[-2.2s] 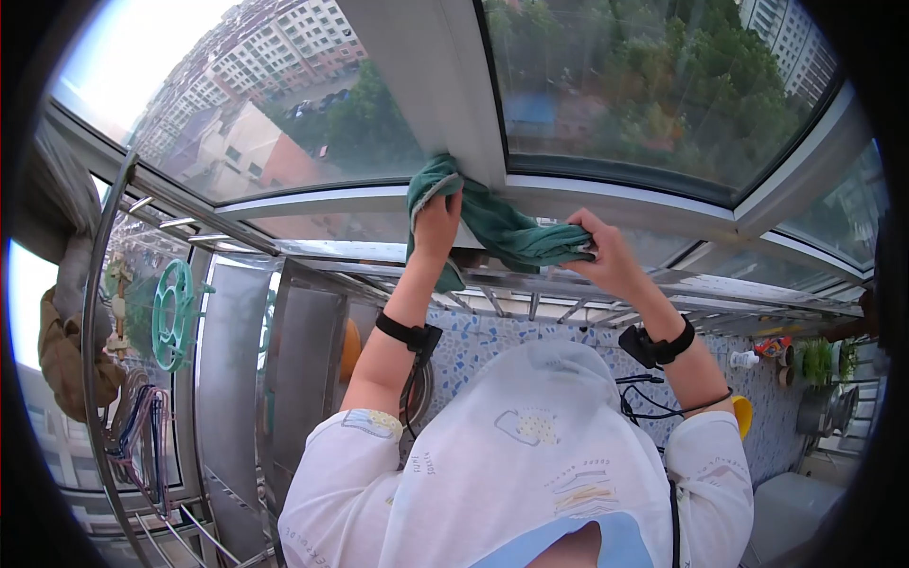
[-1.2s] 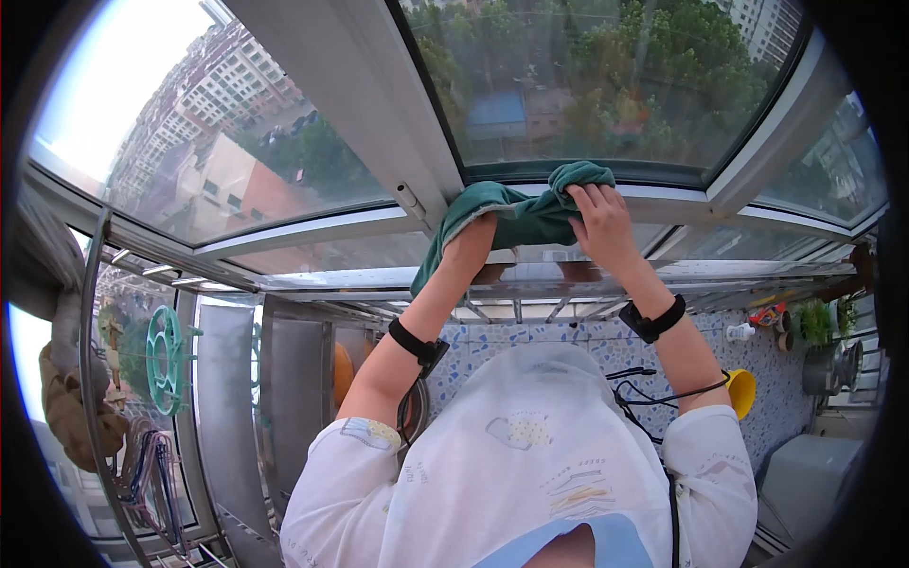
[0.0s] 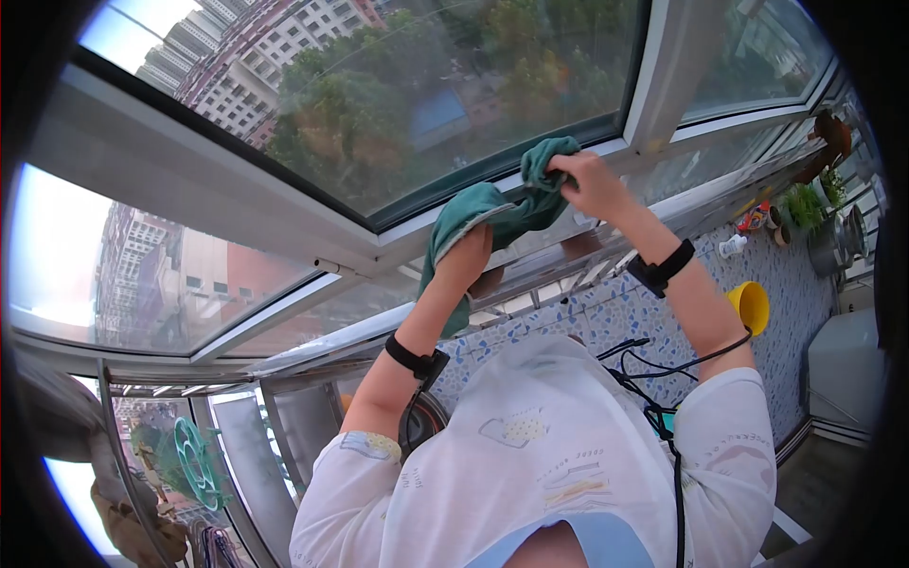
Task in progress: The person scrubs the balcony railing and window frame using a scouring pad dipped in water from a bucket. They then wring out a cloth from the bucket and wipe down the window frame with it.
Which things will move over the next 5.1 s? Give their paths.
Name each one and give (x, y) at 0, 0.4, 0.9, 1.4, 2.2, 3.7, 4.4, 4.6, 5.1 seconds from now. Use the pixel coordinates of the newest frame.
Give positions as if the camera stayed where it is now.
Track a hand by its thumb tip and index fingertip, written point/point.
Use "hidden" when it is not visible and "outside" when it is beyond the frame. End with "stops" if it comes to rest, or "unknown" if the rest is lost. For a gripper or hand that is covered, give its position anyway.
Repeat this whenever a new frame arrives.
green cloth: (500, 213) (568, 177) (515, 238) (414, 292) (376, 325) (510, 229) (467, 300) (461, 300) (446, 306)
left hand: (488, 220)/(486, 202) (571, 192)/(579, 166) (491, 240)/(489, 219) (394, 311)/(384, 300) (385, 331)/(374, 316) (547, 251)/(532, 228) (553, 507)/(541, 451) (536, 496)/(502, 440) (500, 527)/(480, 479)
right hand: (564, 179)/(549, 167) (616, 159)/(608, 145) (601, 193)/(596, 197) (485, 240)/(484, 210) (399, 284)/(383, 271) (543, 206)/(519, 202) (443, 245)/(450, 240) (438, 247)/(447, 242) (429, 250)/(437, 246)

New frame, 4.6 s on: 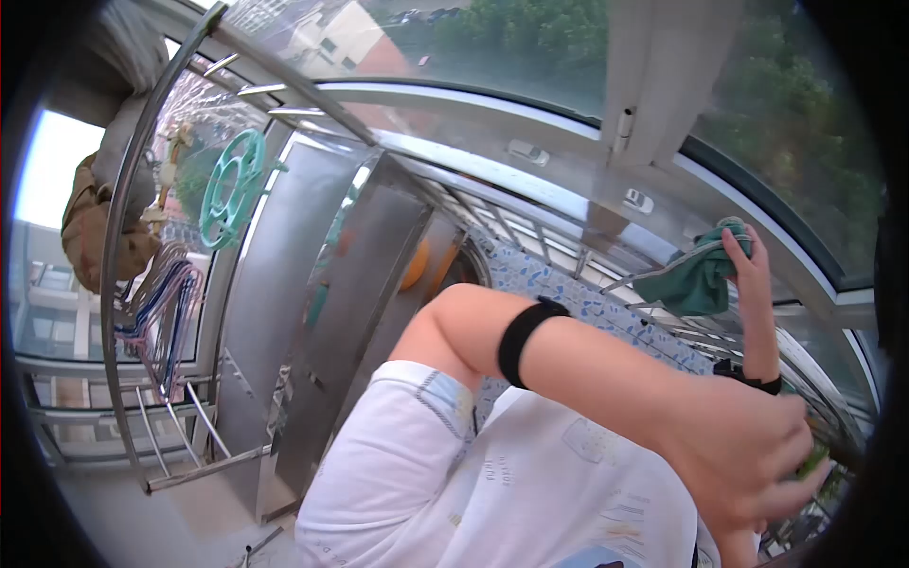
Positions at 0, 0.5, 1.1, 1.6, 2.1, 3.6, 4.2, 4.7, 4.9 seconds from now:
green cloth: (696, 277) (689, 271) (692, 245) (732, 160) outside (706, 214) (816, 323) (834, 338) (872, 352)
left hand: (745, 521)/(784, 463) (729, 539)/(782, 490) (766, 474)/(809, 465) unknown
right hand: (729, 224)/(727, 225) (729, 222)/(727, 222) (751, 208)/(743, 186) unknown

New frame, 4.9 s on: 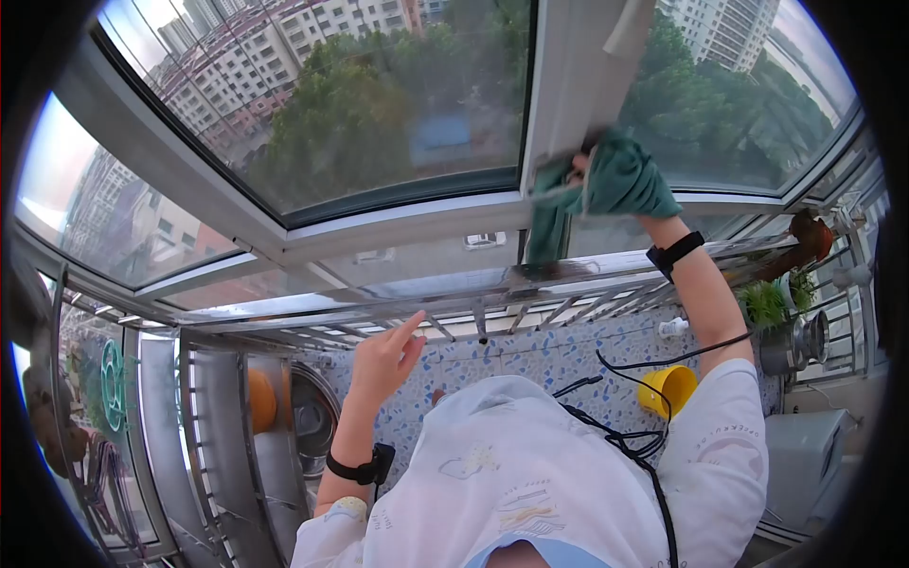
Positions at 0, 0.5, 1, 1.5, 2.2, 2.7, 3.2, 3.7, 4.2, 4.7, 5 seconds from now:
green cloth: (608, 182) (553, 114) (590, 197) (652, 44) (649, 55) (613, 178) (613, 197) (601, 208) (635, 150) (619, 153) (622, 160)
left hand: (422, 338)/(423, 310) (470, 297)/(484, 265) (589, 148)/(597, 99) (611, 2)/outside (629, 56)/outside (580, 93)/(565, 88) (564, 131)/(555, 117) (591, 124)/(580, 118) (636, 4)/(625, 12) (630, 5)/(625, 15) (629, 29)/(618, 22)
right hand: (576, 172)/(579, 162) (587, 61)/(605, 41) (589, 211)/(583, 185) outside outside (611, 83)/(606, 81) (660, 187)/(658, 157) (660, 181)/(661, 175) (677, 126)/(675, 123) (679, 134)/(672, 125) (675, 132)/(663, 126)

